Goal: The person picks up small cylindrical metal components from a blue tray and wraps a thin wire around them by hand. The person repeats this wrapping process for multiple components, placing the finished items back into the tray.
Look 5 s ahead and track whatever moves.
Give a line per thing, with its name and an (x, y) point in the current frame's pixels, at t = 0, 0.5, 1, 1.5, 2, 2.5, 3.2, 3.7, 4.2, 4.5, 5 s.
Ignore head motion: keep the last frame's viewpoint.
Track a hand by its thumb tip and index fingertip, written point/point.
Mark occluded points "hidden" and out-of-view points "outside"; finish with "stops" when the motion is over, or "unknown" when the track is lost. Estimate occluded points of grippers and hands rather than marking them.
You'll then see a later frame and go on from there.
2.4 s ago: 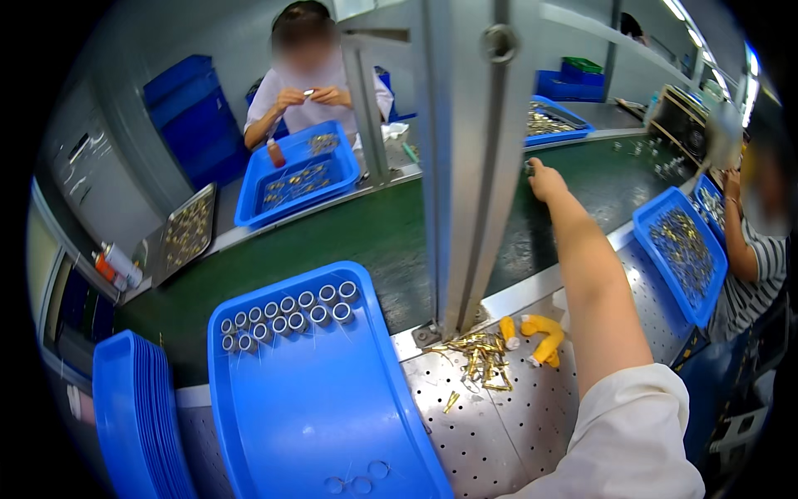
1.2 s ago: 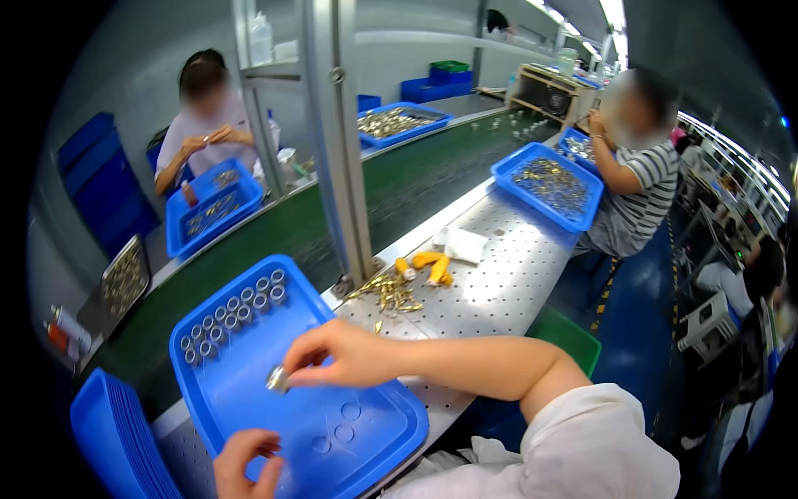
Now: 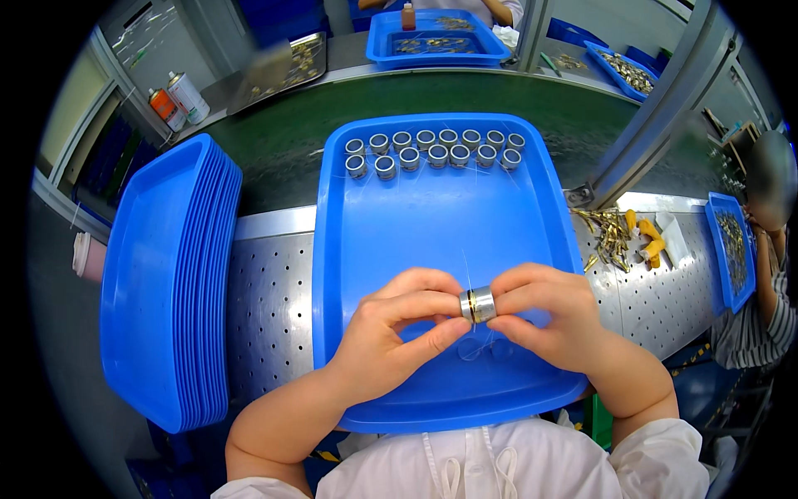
metal cylinder with brass band and thin wire: (478, 304) (477, 318) (471, 328) (471, 322) (470, 325) (468, 325) (479, 314) (473, 319) (476, 314) (480, 314) (477, 324)
left hand: (461, 328)/(468, 311) (463, 339)/(470, 323) (456, 349)/(459, 344) (459, 346)/(464, 338) (455, 342)/(457, 340) (458, 351)/(459, 341) (453, 340)/(465, 323) (455, 346)/(461, 336) (457, 341)/(466, 324) (460, 334)/(464, 317) (458, 322)/(467, 335)
right hand: (492, 324)/(491, 308) (486, 340)/(487, 322) (479, 348)/(479, 333) (479, 344)/(480, 329) (479, 345)/(480, 330) (478, 345)/(479, 333) (487, 340)/(487, 316) (482, 342)/(483, 326) (484, 336)/(486, 317) (487, 339)/(490, 315) (490, 328)/(484, 324)

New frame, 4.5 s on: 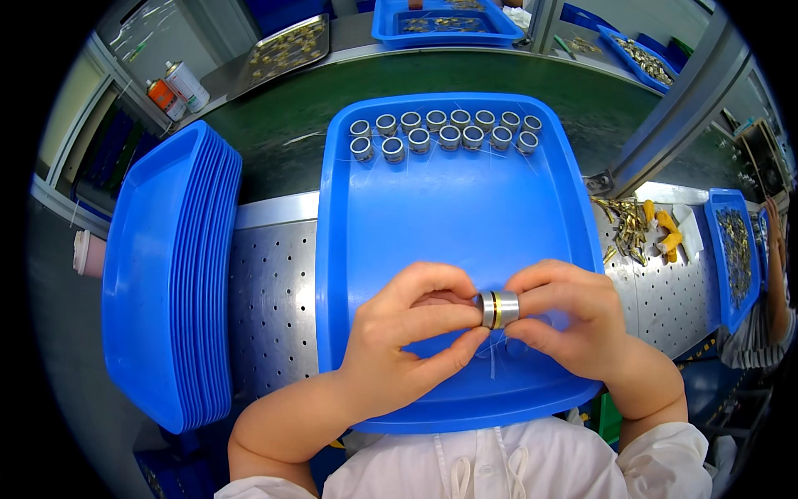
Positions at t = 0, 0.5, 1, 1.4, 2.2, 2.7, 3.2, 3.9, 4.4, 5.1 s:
metal cylinder with brass band and thin wire: (499, 309) (496, 320) (501, 315) (498, 311) (492, 329) (491, 322) (491, 330) (488, 326) stops
left hand: (477, 331)/(482, 314) (476, 318)/(485, 332) (484, 333)/(493, 347) (481, 339)/(484, 311) (465, 350)/(471, 329) (466, 345)/(473, 320) (462, 347)/(467, 329) (462, 346)/(470, 328) (465, 343)/(472, 319) (475, 340)/(477, 323)
right hand: (506, 336)/(510, 310) (509, 325)/(503, 319) (516, 310)/(508, 311) (508, 334)/(514, 314) (493, 353)/(501, 333) (495, 349)/(505, 325) (491, 355)/(501, 331) (494, 353)/(504, 332) (502, 348)/(505, 328) (494, 351)/(503, 326)

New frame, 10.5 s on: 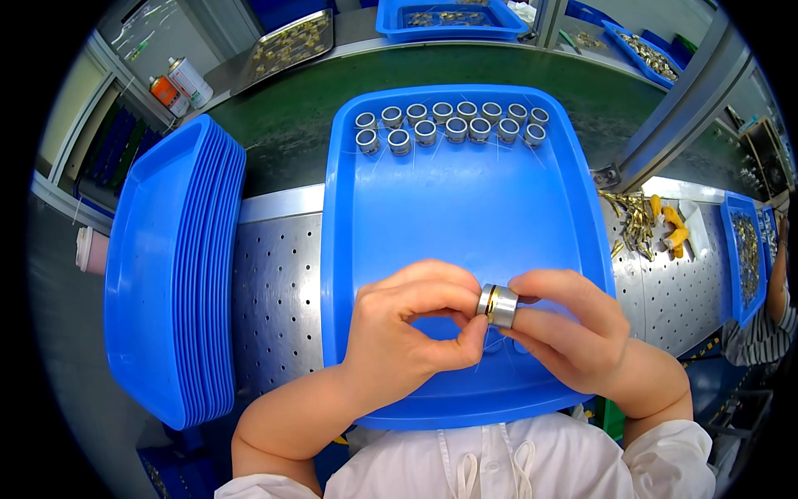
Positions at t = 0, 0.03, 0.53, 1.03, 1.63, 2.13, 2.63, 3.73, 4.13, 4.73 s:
metal cylinder with brass band and thin wire: (497, 306) (497, 306) (500, 307) (501, 311) (499, 312) (495, 313) (495, 312) (498, 316) (507, 314) (512, 323)
left hand: (468, 327)/(483, 305) (469, 327)/(482, 306) (474, 321)/(481, 306) (479, 325)/(481, 311) (478, 324)/(481, 309) (478, 328)/(475, 314) (475, 327)/(478, 309) (477, 333)/(482, 312) (485, 355)/(489, 287) (489, 345)/(501, 306)
right hand: (506, 331)/(515, 311) (506, 332)/(515, 312) (502, 338)/(510, 312) (505, 338)/(513, 315) (500, 344)/(510, 315) (501, 344)/(509, 315) (514, 340)/(513, 315) (501, 344)/(510, 319) (515, 336)/(520, 320) (517, 344)/(523, 325)

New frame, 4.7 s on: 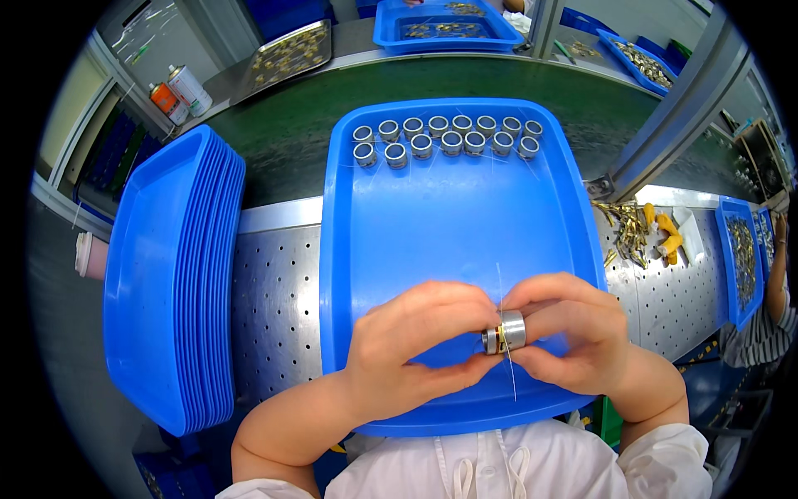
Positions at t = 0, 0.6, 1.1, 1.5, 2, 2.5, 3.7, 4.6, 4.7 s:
left hand: (483, 353)/(494, 316) (484, 356)/(502, 329) (482, 359)/(495, 326) (488, 365)/(499, 311) (488, 379)/(490, 321) (489, 366)/(491, 318) (472, 340)/(479, 317) (487, 366)/(485, 298) (487, 368)/(481, 295)
right hand: (510, 353)/(515, 334) (506, 361)/(509, 339) (503, 363)/(512, 340) (506, 367)/(512, 345) (503, 364)/(509, 345) (505, 356)/(512, 337) (503, 340)/(506, 318) (507, 356)/(508, 309) (508, 355)/(504, 306)

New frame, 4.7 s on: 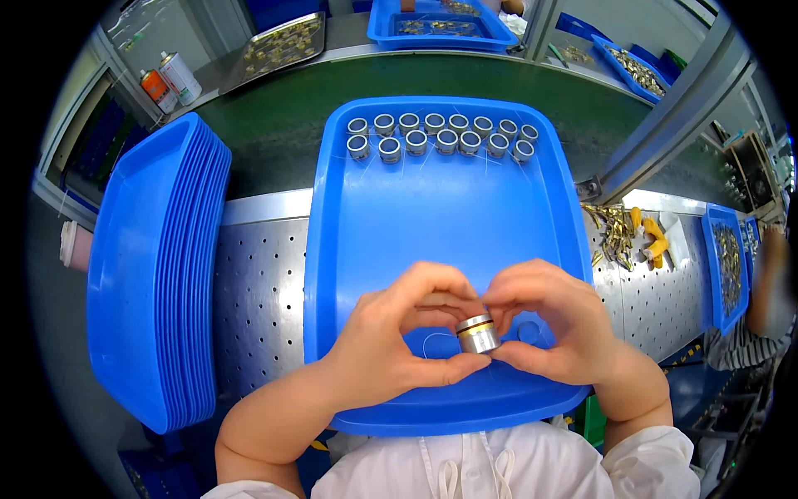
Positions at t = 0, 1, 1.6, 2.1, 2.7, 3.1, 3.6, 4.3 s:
metal cylinder with brass band and thin wire: (478, 334) (481, 312) (483, 307) (493, 314) (482, 314) stops
left hand: (473, 367)/(468, 292) (466, 338)/(471, 325) (463, 332)/(471, 316) (465, 338)/(482, 324) (468, 339)/(466, 328) (474, 345)/(464, 337) (472, 348)/(464, 338) (469, 344)/(465, 331)
right hand: (495, 353)/(492, 304) (495, 332)/(493, 311) (500, 326)/(497, 307) (500, 338)/(498, 319) (494, 332)/(487, 325) (492, 334)/(487, 326) (491, 339)/(486, 332) (497, 332)/(484, 322)

